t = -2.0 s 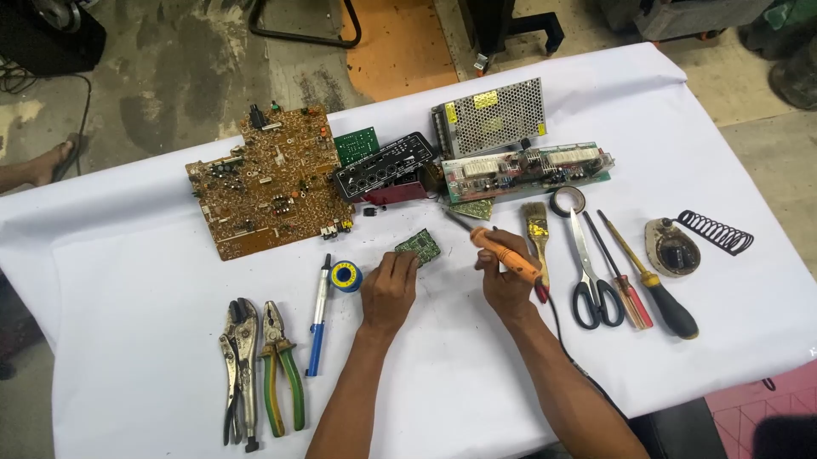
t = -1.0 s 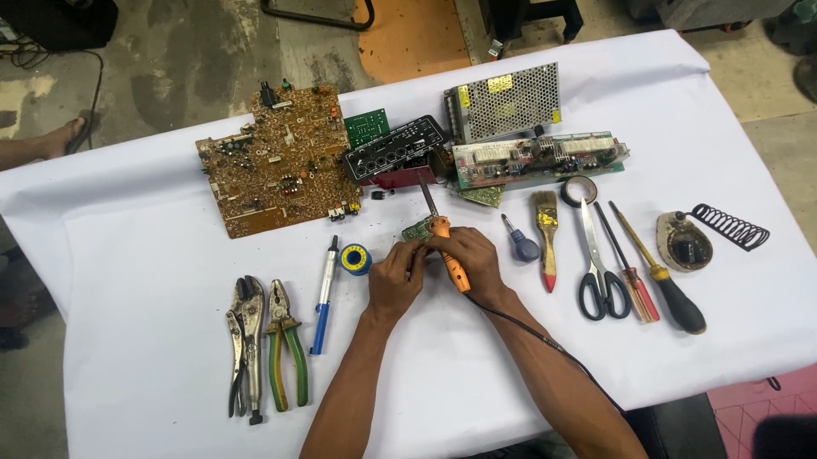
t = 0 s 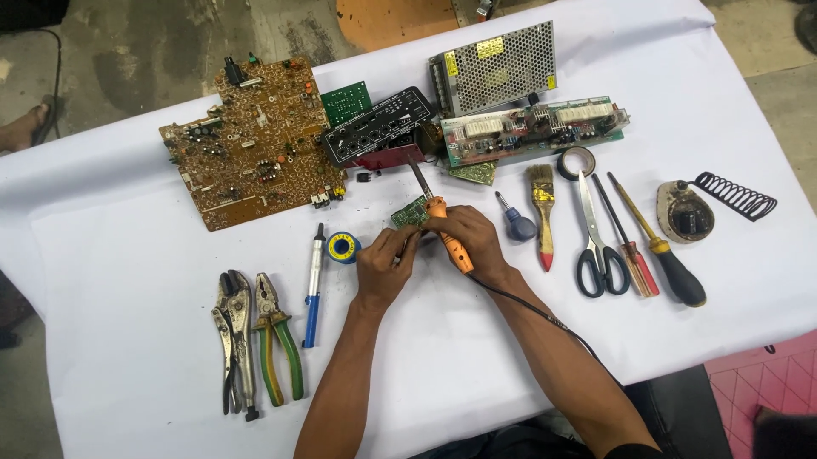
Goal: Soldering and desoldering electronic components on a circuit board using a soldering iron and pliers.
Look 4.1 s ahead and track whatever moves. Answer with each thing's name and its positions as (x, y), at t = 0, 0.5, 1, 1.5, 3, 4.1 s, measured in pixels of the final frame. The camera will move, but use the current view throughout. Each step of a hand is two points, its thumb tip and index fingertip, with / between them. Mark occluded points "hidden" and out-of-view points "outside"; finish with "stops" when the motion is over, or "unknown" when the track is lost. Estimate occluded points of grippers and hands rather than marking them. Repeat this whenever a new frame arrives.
orange soldering iron: (446, 229) (463, 226) (496, 228) (492, 229) (484, 237) (480, 237)
right hand: (437, 227)/(426, 224) (445, 227)/(441, 212) (497, 228)/(487, 214) (484, 221)/(479, 217) (469, 229)/(472, 223) (467, 230)/(468, 224)

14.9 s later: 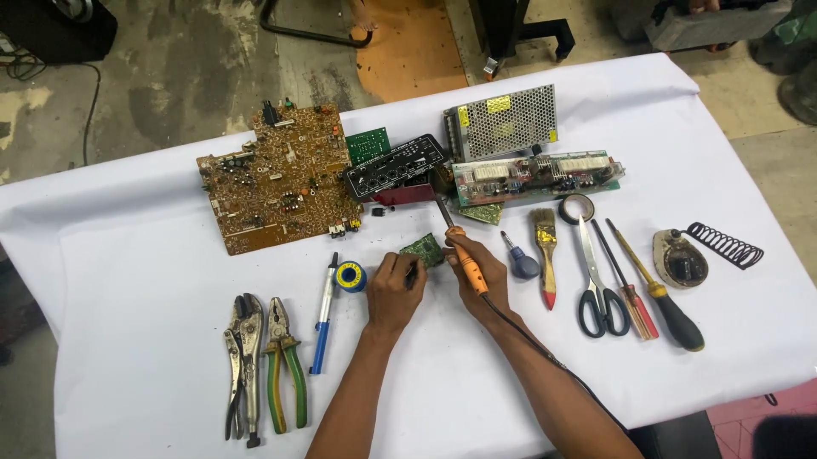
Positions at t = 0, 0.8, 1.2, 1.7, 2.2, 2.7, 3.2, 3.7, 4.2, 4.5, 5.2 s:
orange soldering iron: (465, 256) (483, 272) (500, 284) (494, 286) (486, 285) stops
right hand: (450, 256)/(447, 237) (469, 275)/(469, 254) (492, 286)/(485, 269) (484, 282)/(480, 271) (472, 280)/(470, 271) stops

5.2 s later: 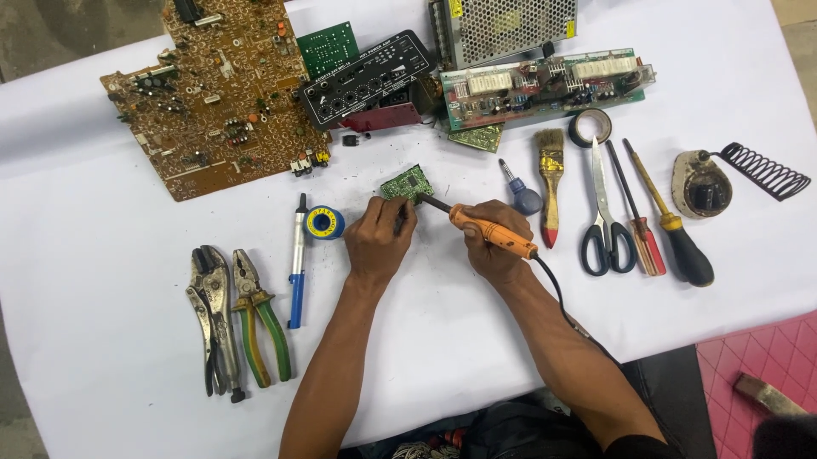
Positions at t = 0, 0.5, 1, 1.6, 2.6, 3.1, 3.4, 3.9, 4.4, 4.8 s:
left hand: (404, 201)/(404, 202) (403, 199)/(403, 200) (403, 198)/(403, 197) (402, 201)/(402, 202) (401, 201)/(401, 202) (397, 196)/(394, 196) stops

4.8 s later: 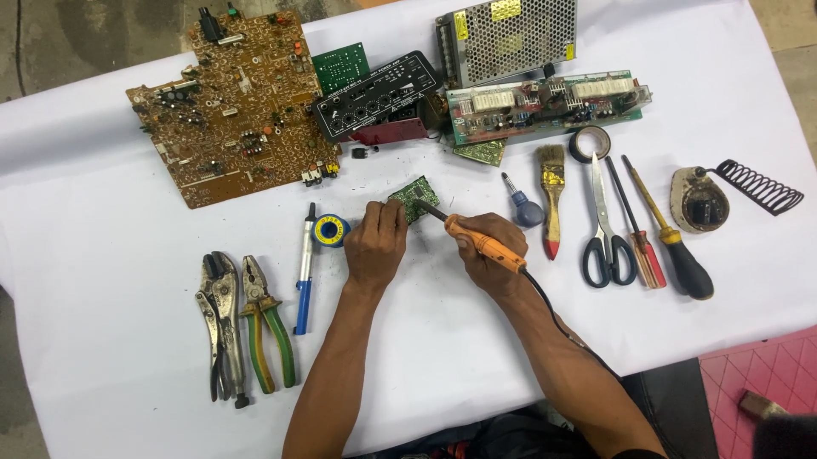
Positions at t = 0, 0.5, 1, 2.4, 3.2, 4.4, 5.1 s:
right hand: (457, 232)/(457, 222) (457, 232)/(458, 222) (458, 231)/(459, 220) (462, 232)/(463, 220) (469, 226)/(471, 217) stops

